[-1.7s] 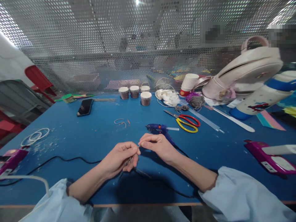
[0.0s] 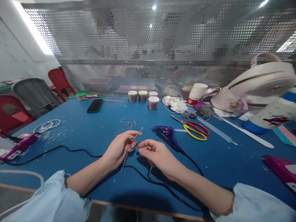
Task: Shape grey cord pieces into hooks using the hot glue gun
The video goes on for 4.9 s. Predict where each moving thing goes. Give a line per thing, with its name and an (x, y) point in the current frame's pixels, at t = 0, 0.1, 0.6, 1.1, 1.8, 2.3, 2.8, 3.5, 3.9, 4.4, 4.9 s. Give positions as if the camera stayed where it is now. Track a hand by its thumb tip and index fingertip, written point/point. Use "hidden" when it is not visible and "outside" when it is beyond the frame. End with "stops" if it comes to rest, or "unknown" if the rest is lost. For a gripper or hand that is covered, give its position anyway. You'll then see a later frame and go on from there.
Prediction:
grey cord on thin wire: (136, 142) (136, 141) (143, 143) (139, 133) (138, 135) (139, 135) (139, 135) (135, 134) (136, 136) (130, 144) (133, 143)
left hand: (135, 137)/(141, 133) (135, 139)/(141, 133) (139, 146)/(144, 142) (136, 137)/(137, 138) (134, 134)/(135, 134) (136, 135)/(136, 137) (134, 133)/(137, 137) (132, 132)/(130, 134) (132, 133)/(131, 132) (134, 132)/(131, 133) (136, 132)/(133, 134)
right hand: (138, 149)/(138, 148) (140, 144)/(139, 146) (150, 136)/(149, 140) (151, 138)/(152, 143) (150, 142)/(151, 146) (150, 136)/(147, 138) (150, 137)/(148, 139) (146, 143)/(143, 146) (148, 150)/(145, 152) (167, 159)/(165, 156) (164, 138)/(166, 138)

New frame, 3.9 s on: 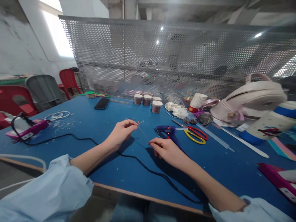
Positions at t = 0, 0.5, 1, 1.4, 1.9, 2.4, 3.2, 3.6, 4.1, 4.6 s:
grey cord on thin wire: (141, 130) (135, 137) (137, 137) (140, 137) (144, 139) stops
blue hot glue gun: (166, 130) (166, 130) (167, 130) (172, 131) (168, 140) (165, 142) (168, 140) (168, 140) (167, 141) (169, 139)
left hand: (138, 126)/(137, 127) (140, 126)/(137, 128) (141, 127)/(138, 129) (145, 129)/(143, 132) (149, 131)/(146, 135) stops
right hand: (151, 144)/(147, 147) (169, 152)/(166, 151) (166, 137)/(167, 139) (166, 137)/(165, 137) (163, 144)/(166, 148) (163, 146)/(165, 149) (164, 144)/(166, 148) stops

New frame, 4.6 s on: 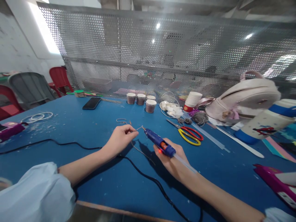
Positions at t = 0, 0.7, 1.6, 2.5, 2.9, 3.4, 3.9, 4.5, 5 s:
blue hot glue gun: (160, 143) (159, 144) (159, 145) (157, 147) (160, 144) (160, 143) (158, 146) (157, 148) (159, 135)
right hand: (155, 148)/(158, 152) (155, 149)/(156, 152) (155, 149)/(156, 152) (155, 150)/(156, 152) (155, 149)/(156, 152) (155, 149)/(157, 152) (154, 151)/(155, 154) (154, 152)/(154, 155) (156, 136)/(155, 138)

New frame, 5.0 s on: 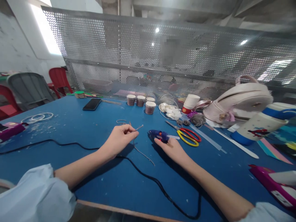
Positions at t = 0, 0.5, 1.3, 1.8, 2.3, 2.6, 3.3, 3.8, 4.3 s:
grey cord on thin wire: (134, 141) (137, 142) (140, 139) (142, 140) stops
left hand: (139, 132)/(136, 137) (142, 137)/(138, 141) (139, 137)/(141, 145) (141, 142)/(139, 145) (137, 138)/(141, 146) (137, 140)/(139, 146) (138, 141)/(140, 145) (141, 142)/(142, 147) (141, 142)/(140, 147)
right hand: (156, 137)/(155, 139) (159, 155)/(159, 148) (144, 140)/(145, 145) (146, 140)/(148, 145) stops

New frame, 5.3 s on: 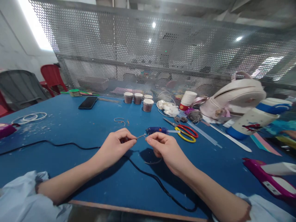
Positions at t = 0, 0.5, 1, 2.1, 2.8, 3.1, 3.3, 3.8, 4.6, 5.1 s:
left hand: (136, 140)/(138, 144) (137, 140)/(140, 143) (136, 140)/(137, 144) (135, 140)/(140, 140) (134, 142)/(135, 146) (133, 142)/(134, 147) (133, 141)/(132, 148) (136, 143)/(141, 140) (135, 142)/(138, 144) (136, 139)/(139, 141)
right hand: (146, 138)/(148, 143) (146, 138)/(147, 142) (147, 137)/(148, 142) (147, 138)/(147, 143) (145, 141)/(146, 144) (146, 140)/(147, 145) (146, 141)/(147, 145) (148, 140)/(147, 144) (147, 141)/(147, 146) (150, 150)/(148, 155)

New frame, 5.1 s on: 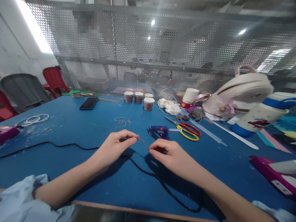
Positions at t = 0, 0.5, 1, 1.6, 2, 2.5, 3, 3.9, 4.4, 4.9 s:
blue hot glue gun: (159, 131) (161, 131) (168, 130) (166, 142) (169, 143) (166, 145) stops
left hand: (137, 138)/(140, 141) (138, 137)/(140, 138) (139, 135)/(139, 136) (137, 132)/(134, 137) (135, 130)/(134, 137) (136, 130)/(135, 138) (137, 130)/(135, 138) stops
right hand: (151, 150)/(149, 154) (160, 137)/(161, 140) (162, 137)/(163, 145) (159, 149)/(162, 151) (160, 149)/(162, 151) (160, 153)/(162, 154) stops

